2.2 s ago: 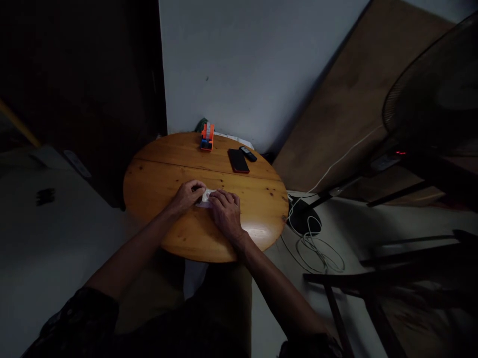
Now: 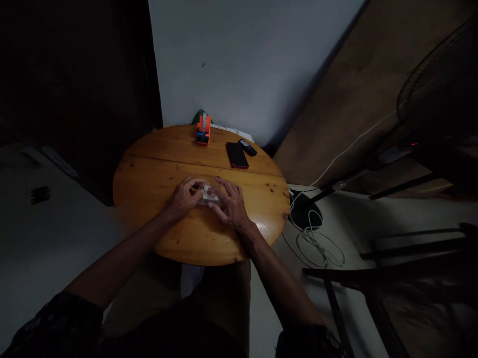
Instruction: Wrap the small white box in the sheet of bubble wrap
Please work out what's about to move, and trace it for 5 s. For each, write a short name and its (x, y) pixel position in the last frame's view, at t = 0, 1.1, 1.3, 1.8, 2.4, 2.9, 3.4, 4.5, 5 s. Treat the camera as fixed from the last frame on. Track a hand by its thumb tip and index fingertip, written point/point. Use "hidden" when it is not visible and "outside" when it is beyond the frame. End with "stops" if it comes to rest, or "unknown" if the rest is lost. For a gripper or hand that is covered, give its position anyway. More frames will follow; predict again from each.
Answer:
sheet of bubble wrap: (208, 197) (208, 196) (209, 197) (211, 193) (213, 188) (213, 189) (209, 192) (210, 185) (210, 187)
left hand: (201, 190)/(206, 185) (205, 194)/(207, 180) (206, 196)/(208, 180) (208, 201)/(206, 175) (212, 202)/(211, 175) (208, 192)/(208, 182) (200, 186)/(204, 177) (185, 179)/(187, 177) (187, 179)/(190, 172)
right hand: (211, 202)/(209, 190) (213, 198)/(212, 196) (214, 196)/(211, 197) (218, 177)/(217, 180) (221, 153)/(220, 156) (220, 184)/(218, 187) (208, 186)/(216, 188) (236, 180)/(234, 185) (231, 178)/(230, 175)

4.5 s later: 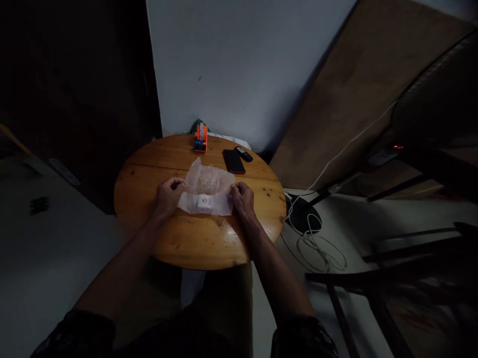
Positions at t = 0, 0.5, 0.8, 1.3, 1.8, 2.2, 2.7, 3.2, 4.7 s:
small white box: (205, 202) (207, 198) (207, 201) (207, 201) (208, 202) (213, 196) (207, 203) stops
sheet of bubble wrap: (208, 191) (208, 192) (207, 194) (205, 202) (202, 201) (202, 201) (202, 201) (202, 201) (205, 196)
left hand: (183, 185)/(185, 184) (186, 185)/(188, 179) (193, 193)/(195, 193) (195, 223)/(203, 195) (198, 226)/(200, 193) (198, 227)/(198, 193) (194, 229)/(199, 197) (191, 227)/(195, 230) (203, 201)/(199, 201)
right hand: (232, 185)/(231, 190) (227, 183)/(226, 180) (218, 213)/(213, 206) (212, 207)/(212, 186) (211, 211)/(209, 194) (211, 206)/(213, 189) (208, 213)/(211, 191) (210, 212)/(212, 191) (219, 200)/(221, 203)

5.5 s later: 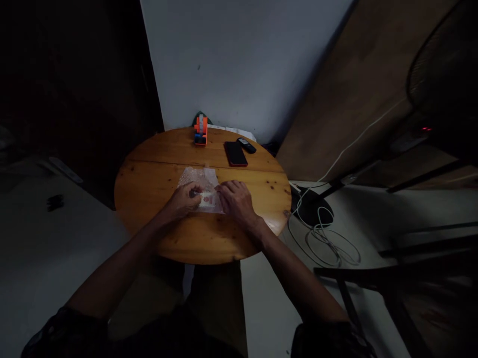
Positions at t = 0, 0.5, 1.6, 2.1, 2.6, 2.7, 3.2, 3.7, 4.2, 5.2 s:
small white box: (208, 200) (196, 200) (197, 200) (201, 202) (210, 202) (211, 202) (214, 202) (215, 202) (213, 202) (208, 200)
sheet of bubble wrap: (202, 191) (197, 191) (196, 190) (201, 189) (207, 192) (208, 191) (213, 194) (212, 191) stops
left hand: (201, 197)/(204, 192) (185, 197)/(186, 192) (189, 197)/(185, 197) (202, 193)/(197, 192) (205, 201)/(208, 199) (206, 202)/(209, 198) (206, 203)/(213, 196) (208, 203)/(220, 203) (208, 203)/(218, 202) (202, 200)/(209, 181)
right hand: (218, 194)/(215, 191) (206, 205)/(204, 199) (204, 204)/(198, 202) (207, 207)/(203, 203) (218, 196)/(213, 195) (220, 194)/(219, 195) (225, 196)/(226, 197) (222, 195)/(224, 188) (211, 186)/(219, 181) (207, 204)/(201, 183)

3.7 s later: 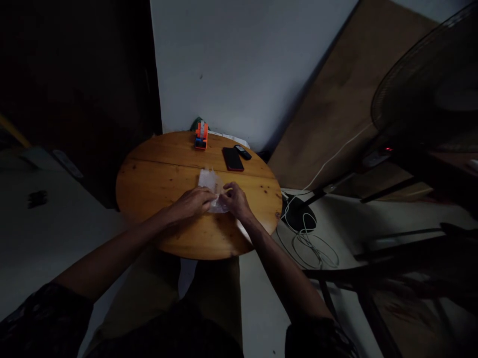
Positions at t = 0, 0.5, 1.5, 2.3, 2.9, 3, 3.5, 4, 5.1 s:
left hand: (208, 203)/(219, 203) (208, 203)/(218, 202) (203, 199)/(209, 182) (206, 200)/(209, 199) (209, 201)/(215, 195) (209, 201)/(215, 195) (207, 200)/(214, 193) (205, 199)/(201, 185) (210, 199)/(208, 181)
right hand: (221, 195)/(222, 190) (212, 186)/(218, 182) (207, 203)/(202, 184) (215, 188)/(221, 187) (207, 185)/(215, 186) (207, 185)/(214, 185) (210, 186)/(213, 182) (214, 198)/(213, 195) (214, 189)/(214, 194)

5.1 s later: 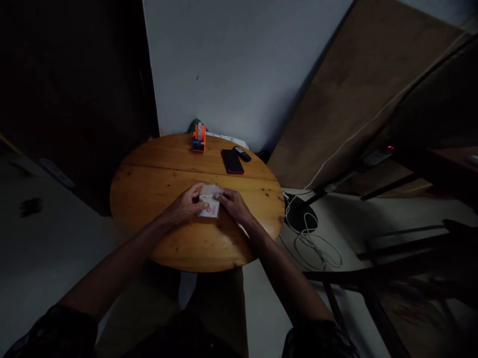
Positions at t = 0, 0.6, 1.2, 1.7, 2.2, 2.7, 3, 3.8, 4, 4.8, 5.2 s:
small white box: (210, 207) (209, 208) (210, 206) (209, 204) (208, 201) (207, 201) (207, 201) (206, 201) (204, 197) (208, 199) (208, 199)
left hand: (209, 205)/(207, 185) (209, 202)/(201, 179) (209, 203)/(205, 178) (207, 198)/(204, 179) (208, 199)/(205, 180) (207, 199)/(207, 180) (207, 199)/(207, 180) (206, 198)/(206, 181) (205, 197)/(205, 181) (198, 190)/(196, 175) (192, 188)/(192, 182)
right hand: (214, 195)/(213, 199) (210, 197)/(212, 195) (211, 186)/(212, 192) (211, 194)/(210, 195) (211, 196)/(205, 196) (211, 201)/(205, 198) (213, 205)/(206, 203) (212, 211)/(203, 202) (210, 210)/(202, 202) (226, 199)/(220, 190) (225, 178)/(220, 178)

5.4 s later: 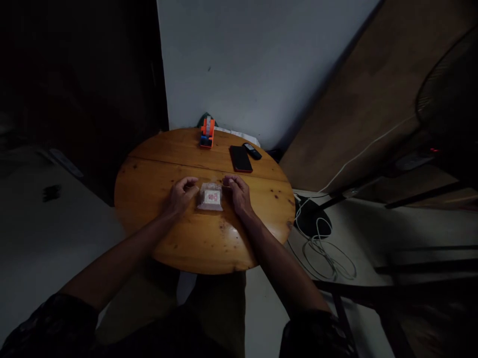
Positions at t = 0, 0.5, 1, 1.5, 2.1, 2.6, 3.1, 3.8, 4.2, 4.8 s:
left hand: (197, 187)/(197, 182) (202, 193)/(203, 192) (206, 195)/(206, 193) (208, 198)/(207, 193) (206, 198)/(208, 193) (206, 198)/(209, 194) (204, 198)/(210, 198) stops
right hand: (228, 179)/(224, 178) (225, 177)/(221, 184) (215, 173)/(217, 179) (214, 181)/(215, 186) (212, 201)/(210, 202) (216, 204)/(211, 206) (218, 189)/(217, 192) (211, 194)/(209, 186) (211, 198)/(207, 183) (211, 199)/(207, 181)

